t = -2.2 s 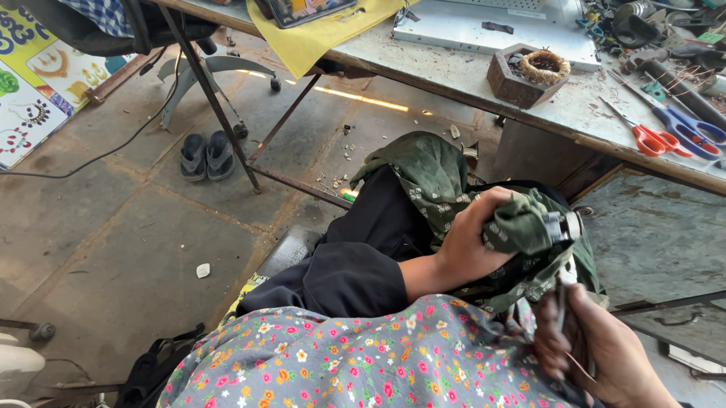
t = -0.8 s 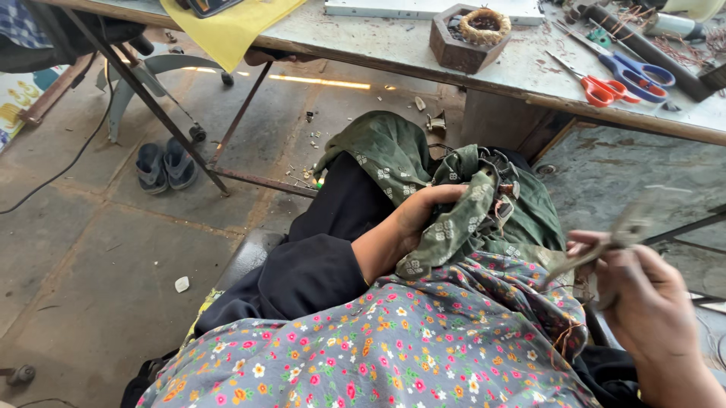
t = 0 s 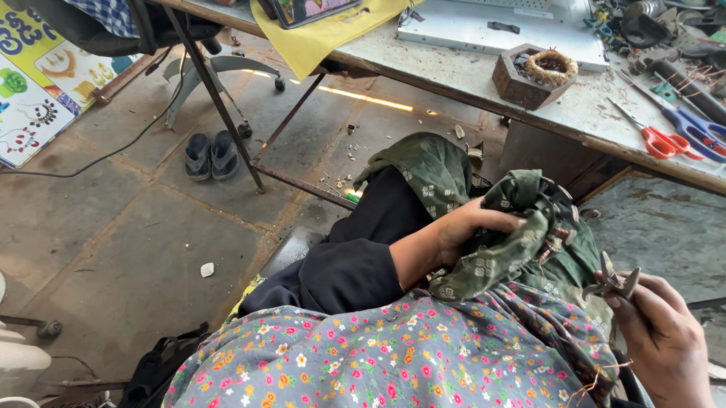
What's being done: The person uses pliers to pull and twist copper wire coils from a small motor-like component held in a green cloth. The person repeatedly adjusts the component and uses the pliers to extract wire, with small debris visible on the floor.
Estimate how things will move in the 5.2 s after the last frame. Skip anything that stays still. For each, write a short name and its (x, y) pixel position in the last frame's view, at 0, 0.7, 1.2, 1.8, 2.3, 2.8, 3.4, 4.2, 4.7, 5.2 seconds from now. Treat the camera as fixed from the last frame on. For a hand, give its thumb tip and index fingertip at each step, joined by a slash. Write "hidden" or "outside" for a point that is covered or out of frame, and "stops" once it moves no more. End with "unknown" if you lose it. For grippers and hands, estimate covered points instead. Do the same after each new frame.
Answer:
metal pliers: (616, 288) (600, 286) (578, 265) (557, 282) (611, 265) (547, 259) (533, 273) (532, 320) (527, 305) (532, 302)
small motor with copper coils: (554, 218) hidden hidden hidden (504, 202) (501, 208) (509, 230) (513, 259) (507, 245) (509, 245)
green patterned cloth: (508, 232) (502, 227) (476, 231) (481, 219) (462, 218) (463, 223) (466, 243) (466, 264) (461, 257) (466, 255)
copper wire strand: (599, 377) (599, 377) (599, 377) (599, 377) (599, 377) (504, 305) (520, 311) (519, 340) (505, 341) hidden
left hand: (516, 225)/(532, 211) (489, 224)/(496, 197) (465, 228)/(493, 218) (469, 225)/(476, 187) (473, 224)/(475, 165) (464, 220)/(482, 210) (473, 239)/(494, 237) (473, 267)/(496, 255) (476, 234)/(489, 252) (478, 232)/(488, 241)
right hand: (613, 297)/(613, 286) (598, 296)/(594, 284) (580, 280)/(583, 273) (562, 295)/(566, 275) (612, 280)/(611, 268) (567, 285)/(570, 244) (545, 300)/(545, 266) (536, 345)/(524, 299) (540, 336)/(519, 286) (544, 335)/(529, 281)

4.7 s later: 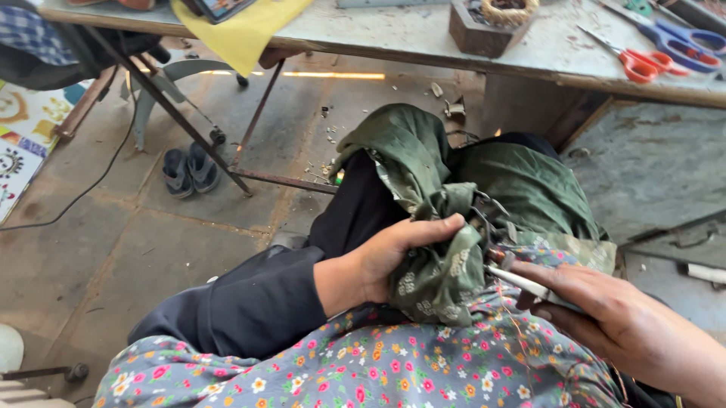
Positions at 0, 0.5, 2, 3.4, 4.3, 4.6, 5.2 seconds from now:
metal pliers: (528, 286) (528, 284) (525, 262) (518, 271) (568, 247) (571, 231) (537, 206)
small motor with copper coils: (490, 230) (494, 229) (485, 220) (479, 208) (473, 196) (463, 192) (435, 176)
green patterned cloth: (442, 252) (447, 249) (444, 237) (436, 233) (427, 226) (414, 217) (405, 213)
copper wire strand: (513, 323) hidden (494, 283) (488, 287) (521, 216) (519, 201) (498, 191)
left hand: (454, 223)/(472, 240) (456, 221)/(469, 228) (451, 237)/(459, 213) (450, 214)/(443, 179) (437, 213)/(418, 153) (439, 204)/(421, 141) (410, 174)/(398, 148)
right hand: (546, 318)/(516, 266) (549, 319)/(525, 261) (562, 302)/(551, 244) (536, 290)/(537, 261) (557, 267)/(561, 252) (568, 249)/(569, 237) (552, 231)/(557, 208)

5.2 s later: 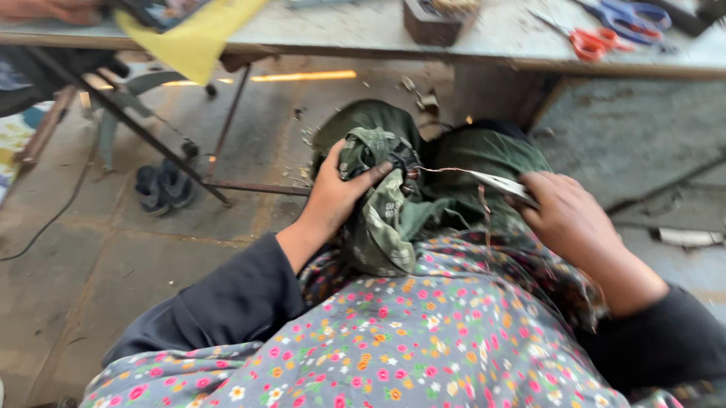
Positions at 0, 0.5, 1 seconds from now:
metal pliers: (506, 187) (502, 213) (502, 213)
small motor with copper coils: (402, 165) (369, 175) (448, 165)
green patterned cloth: (377, 204) (378, 211) (457, 190)
copper wire strand: (467, 176) (557, 256) (640, 211)
left hand: (377, 166)/(365, 142) (380, 188)/(350, 156) (457, 206)/(458, 133)
right hand: (518, 209)/(521, 186) (581, 270)/(547, 255) (687, 217)/(687, 201)

